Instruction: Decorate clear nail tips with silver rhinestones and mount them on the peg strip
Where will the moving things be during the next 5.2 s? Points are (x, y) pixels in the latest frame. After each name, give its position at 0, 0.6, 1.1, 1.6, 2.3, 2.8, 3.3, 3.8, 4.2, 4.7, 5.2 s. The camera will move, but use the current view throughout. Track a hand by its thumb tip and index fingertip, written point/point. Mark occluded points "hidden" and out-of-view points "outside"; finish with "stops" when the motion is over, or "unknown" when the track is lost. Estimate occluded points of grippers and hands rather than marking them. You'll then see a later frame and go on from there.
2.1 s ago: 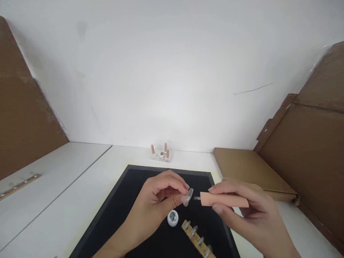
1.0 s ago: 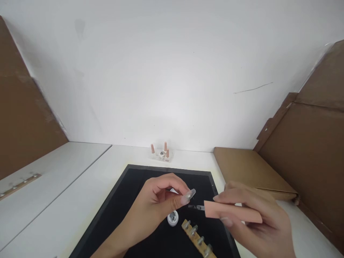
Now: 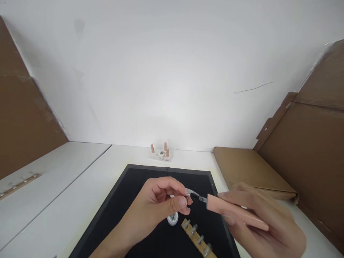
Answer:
pink-handled gel brush: (233, 211) (224, 203) (233, 206) (234, 203) (231, 202) (222, 210) (231, 215) (222, 210) (226, 215) (224, 213) (236, 211)
left hand: (190, 198)/(190, 199) (189, 196)/(189, 196) (187, 191)/(186, 191) (186, 192)/(185, 193) (184, 192)/(191, 191) (186, 189)/(191, 190) (184, 190)/(190, 193) (184, 188)/(191, 192) (184, 187)/(191, 192) (186, 190)/(192, 191) (183, 189)/(188, 194)
right hand: (222, 205)/(222, 205) (217, 199)/(218, 200) (221, 200)/(221, 199) (223, 197)/(224, 201) (221, 200)/(221, 195) (214, 205)/(209, 205) (219, 210)/(214, 210) (214, 207)/(204, 199) (218, 212)/(210, 208) (217, 207)/(206, 198) (224, 207)/(221, 203)

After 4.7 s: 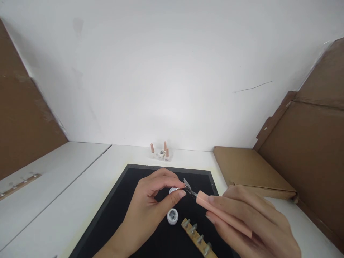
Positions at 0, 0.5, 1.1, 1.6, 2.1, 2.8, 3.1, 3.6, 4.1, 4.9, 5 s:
pink-handled gel brush: (221, 212) (233, 210) (227, 202) (231, 203) (227, 210) (225, 205) (232, 203) (232, 200) (233, 199) (224, 211) (225, 207)
clear nail tip on metal peg: (187, 186) (185, 190) (186, 194) (184, 193) (188, 198) (191, 200) (189, 200) (191, 202) (191, 200) (193, 195) (194, 197)
left hand: (183, 189)/(189, 191) (181, 189)/(186, 193) (184, 193)/(185, 197) (178, 190)/(186, 195) (177, 190)/(188, 198) (178, 191)/(191, 199) (176, 193)/(189, 202) (178, 195)/(192, 205) (179, 194)/(193, 203) (182, 190)/(194, 198) (181, 191)/(195, 199)
right hand: (214, 206)/(203, 198) (221, 206)/(218, 202) (218, 197)/(218, 198) (218, 204)/(219, 204) (215, 208)/(213, 211) (213, 205)/(211, 205) (218, 203)/(217, 202) (221, 200)/(216, 201) (219, 196)/(214, 197) (213, 210)/(209, 211) (214, 207)/(209, 207)

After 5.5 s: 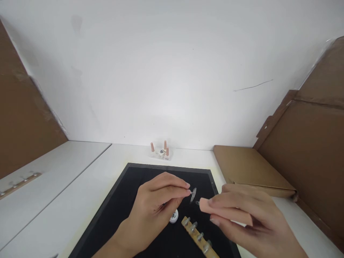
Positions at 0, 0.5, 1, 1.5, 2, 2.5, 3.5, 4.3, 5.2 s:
pink-handled gel brush: (224, 211) (229, 215) (233, 207) (230, 200) (226, 212) (232, 206) (227, 201) (230, 205) (223, 203)
clear nail tip on metal peg: (193, 195) (193, 197) (191, 200) (190, 204) (189, 200) (185, 199) (183, 199) (182, 193) (187, 194)
left hand: (181, 191)/(193, 198) (182, 192)/(194, 200) (181, 193)/(192, 201) (183, 196)/(193, 202) (187, 197)/(188, 199) (188, 197)/(185, 197) (188, 200)/(182, 198) (188, 195)/(184, 193) (191, 196)/(188, 194)
right hand: (212, 210)/(209, 209) (214, 209)/(212, 211) (218, 203)/(214, 205) (219, 198)/(213, 198) (211, 210)/(211, 211) (216, 206)/(218, 207) (214, 200)/(214, 201) (214, 203)/(216, 205) (212, 202)/(212, 205)

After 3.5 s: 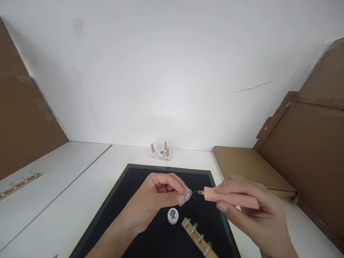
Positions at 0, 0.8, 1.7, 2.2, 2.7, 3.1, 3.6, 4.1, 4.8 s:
pink-handled gel brush: (228, 198) (231, 201) (224, 199) (226, 204) (224, 207) (234, 201) (230, 206) (228, 193) (319, 230)
clear nail tip on metal peg: (185, 196) (184, 191) (190, 192) (190, 191) (190, 191) (185, 194) (183, 193) (184, 184) (217, 236)
left hand: (191, 197)/(185, 196) (191, 192)/(186, 191) (193, 194)/(191, 192) (194, 192)/(192, 191) (191, 191)/(191, 191) (187, 195)/(186, 196) (187, 194)/(183, 194) (188, 188)/(185, 180) (226, 242)/(221, 243)
right hand: (215, 198)/(216, 198) (216, 200)/(218, 201) (214, 199)/(214, 201) (213, 203)/(214, 205) (213, 204)/(214, 208) (218, 198)/(220, 199) (214, 202)/(216, 203) (219, 192)/(218, 193) (293, 221)/(308, 233)

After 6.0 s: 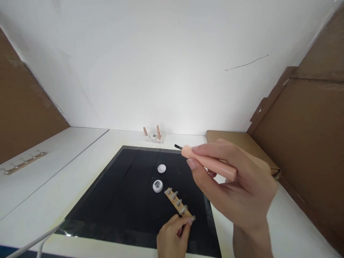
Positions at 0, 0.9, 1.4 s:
pink-handled gel brush: (207, 161) (181, 159) (182, 159)
clear nail tip on metal peg: (192, 219) (184, 215) (184, 214)
left hand: (187, 220)/(192, 222) (180, 216)/(185, 218) (179, 219)/(183, 217)
right hand: (194, 158)/(192, 160) (174, 157)/(168, 156) (175, 158)/(169, 157)

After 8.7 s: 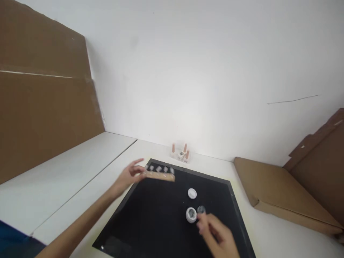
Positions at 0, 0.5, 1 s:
pink-handled gel brush: (207, 226) (240, 191) (243, 193)
wooden peg strip with nail tips: (160, 175) (228, 245) (228, 252)
left hand: (147, 171)/(144, 160) (206, 233)/(210, 211) (199, 240)/(208, 226)
right hand: (198, 220)/(194, 224) (235, 191)/(232, 188) (238, 194)/(234, 192)

